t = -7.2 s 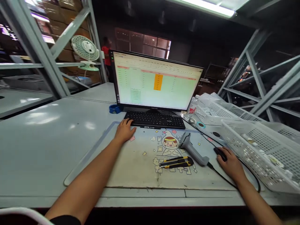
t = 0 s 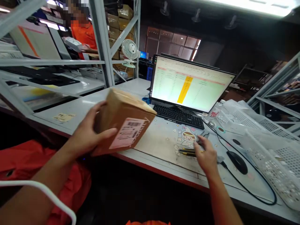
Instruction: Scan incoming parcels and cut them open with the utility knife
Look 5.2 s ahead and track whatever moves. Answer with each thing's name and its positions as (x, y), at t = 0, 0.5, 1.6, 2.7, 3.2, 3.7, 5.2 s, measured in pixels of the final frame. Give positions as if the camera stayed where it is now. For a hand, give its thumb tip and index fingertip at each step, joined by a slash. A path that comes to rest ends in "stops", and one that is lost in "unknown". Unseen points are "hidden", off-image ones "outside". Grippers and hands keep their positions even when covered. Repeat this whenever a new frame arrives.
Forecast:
grey barcode scanner: (202, 145) (207, 141) (209, 144) hidden (212, 143) stops
yellow and black utility knife: (187, 152) (187, 152) (187, 152) (187, 152) (191, 153) (195, 138) (209, 152)
large taped cardboard box: hidden (166, 129) (162, 129) (162, 130) (162, 132) (161, 134) (169, 139)
right hand: (193, 143)/(194, 137) (204, 145)/(207, 143) (206, 146)/(212, 142) (190, 125)/(189, 122) (190, 153)/(189, 150) (188, 131)/(184, 128) (202, 145)/(199, 140)

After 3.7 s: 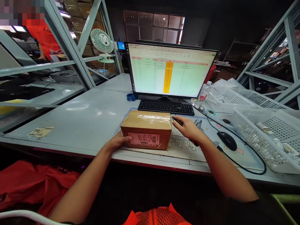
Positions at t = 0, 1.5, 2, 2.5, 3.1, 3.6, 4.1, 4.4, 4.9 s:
yellow and black utility knife: (184, 126) (199, 137) (188, 130) (188, 141) (193, 146) (151, 114) (218, 127) (189, 138) (184, 147)
large taped cardboard box: (147, 130) (153, 134) (150, 132) (151, 134) (155, 134) (153, 137) (155, 135) (150, 137) (152, 136)
left hand: (133, 137)/(138, 125) (144, 146)/(122, 122) (138, 142)/(140, 126) (139, 143)/(140, 130) (139, 144)/(141, 128) (139, 145)/(139, 122) (138, 144)/(140, 123) (139, 139)/(134, 118) (157, 138)/(152, 133)
right hand: (173, 122)/(169, 119) (189, 132)/(187, 128) (177, 124)/(173, 121) (178, 136)/(173, 129) (183, 144)/(182, 133) (131, 123)/(132, 121) (189, 129)/(183, 128) (186, 140)/(183, 134) (158, 124)/(158, 117)

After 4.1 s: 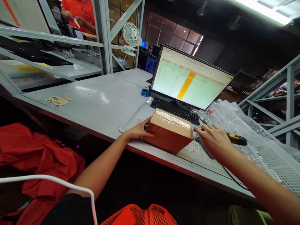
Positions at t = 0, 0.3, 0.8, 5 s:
yellow and black utility knife: (230, 137) (195, 143) (197, 149) (197, 149)
left hand: (154, 136)/(156, 118) (162, 130)/(161, 111) (176, 133)/(172, 128) unknown
right hand: (203, 134)/(196, 132) (192, 144)/(189, 139) (177, 122)/(176, 116) (253, 150)/(253, 143)

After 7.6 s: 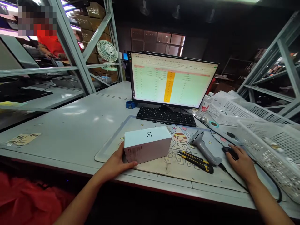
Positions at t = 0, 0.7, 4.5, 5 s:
right hand: (227, 152)/(227, 145) (227, 152)/(226, 147) (91, 178)/(98, 162) (93, 183)/(98, 173)

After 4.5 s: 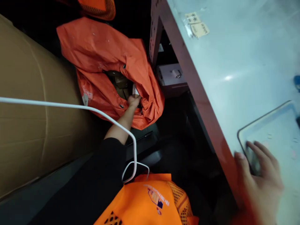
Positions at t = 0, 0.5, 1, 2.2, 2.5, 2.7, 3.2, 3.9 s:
small cardboard box with white label: hidden (74, 58) hidden outside outside outside outside outside
right hand: (238, 153)/(247, 141) (255, 178)/(250, 161) outside unknown

